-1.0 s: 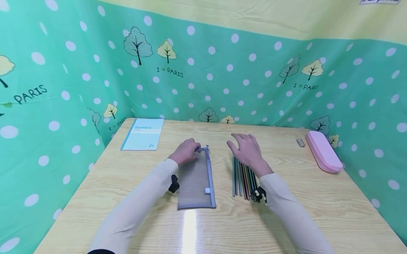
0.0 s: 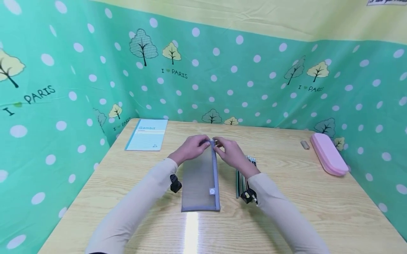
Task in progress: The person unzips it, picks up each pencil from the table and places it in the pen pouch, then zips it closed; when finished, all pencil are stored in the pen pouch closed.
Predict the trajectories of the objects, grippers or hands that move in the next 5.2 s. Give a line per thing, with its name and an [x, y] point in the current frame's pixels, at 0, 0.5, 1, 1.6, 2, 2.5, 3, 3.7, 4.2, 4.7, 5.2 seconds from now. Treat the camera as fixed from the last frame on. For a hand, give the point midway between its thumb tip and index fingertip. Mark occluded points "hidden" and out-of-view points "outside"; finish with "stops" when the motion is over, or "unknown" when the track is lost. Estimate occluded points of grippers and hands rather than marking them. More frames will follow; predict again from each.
gray mesh zipper pouch: [200, 176] [201, 179] [203, 178] [200, 168] [195, 166] [201, 164] [206, 164] [205, 162] [201, 161] stops
left hand: [208, 144] [207, 145] [205, 142] [190, 136] [182, 135] [182, 135] [188, 135] [198, 157] stops
right hand: [211, 143] [213, 146] [215, 154] [218, 168] [226, 179] [232, 173] [228, 169] [220, 171] [220, 176] [246, 165] [255, 169]

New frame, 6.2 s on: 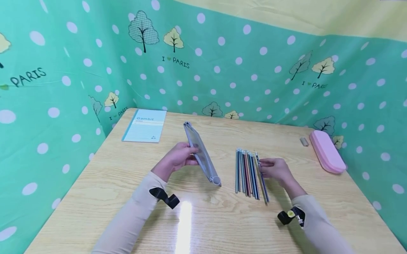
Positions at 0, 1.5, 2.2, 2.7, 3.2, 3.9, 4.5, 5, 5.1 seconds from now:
gray mesh zipper pouch: [202, 154] [203, 160] [204, 162] [205, 162] [207, 159] [207, 160] stops
dark blue striped pencil: [263, 179] [214, 160] [194, 156] [195, 155] [198, 150] [200, 144] [199, 148] stops
right hand: [259, 166] [217, 148] [197, 144] [198, 143] [203, 138] [205, 136] [205, 141] [210, 142] [209, 141]

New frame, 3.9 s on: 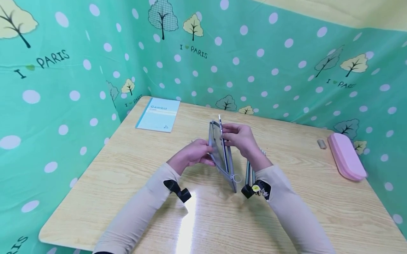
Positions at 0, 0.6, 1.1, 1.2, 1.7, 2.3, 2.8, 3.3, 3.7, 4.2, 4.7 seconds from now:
right hand: [220, 131] [220, 136] [224, 138] [224, 136] [232, 129] [268, 146] [274, 153] [274, 153] [268, 159] [266, 163] [266, 165]

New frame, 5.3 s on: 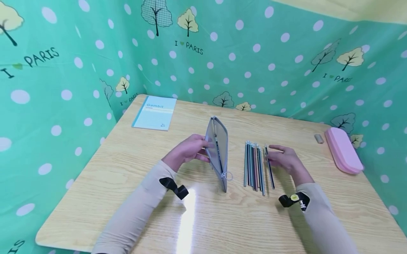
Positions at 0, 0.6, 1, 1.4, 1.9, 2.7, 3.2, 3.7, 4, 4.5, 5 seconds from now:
black striped pencil: [270, 167] [268, 159] [268, 156] [262, 157] [256, 156] [252, 155] [242, 153] [234, 150] [230, 150] [228, 146] [228, 145]
right hand: [267, 151] [267, 143] [266, 139] [262, 139] [257, 138] [252, 137] [241, 133] [232, 130] [229, 129] [230, 126] [230, 125]

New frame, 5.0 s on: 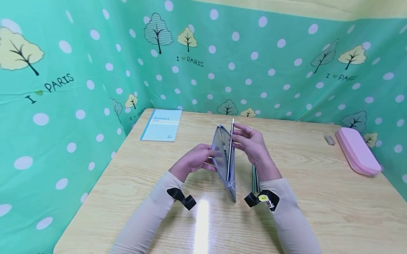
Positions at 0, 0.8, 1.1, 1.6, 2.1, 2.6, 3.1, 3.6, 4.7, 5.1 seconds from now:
right hand: [231, 131] [228, 133] [233, 132] [247, 130] [265, 140] [276, 151] [274, 153] [272, 157] [270, 164] [271, 163]

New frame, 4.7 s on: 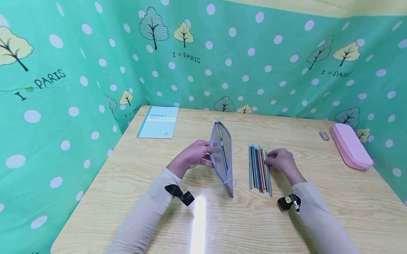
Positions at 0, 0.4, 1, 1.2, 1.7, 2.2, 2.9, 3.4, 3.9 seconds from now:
teal striped pencil: [268, 171] [270, 172] [268, 167] [264, 165] [258, 158] [259, 155] [256, 155] [251, 155] [245, 157]
right hand: [266, 161] [268, 159] [268, 153] [263, 148] [258, 139] [259, 137] [256, 137] [251, 138] [244, 139]

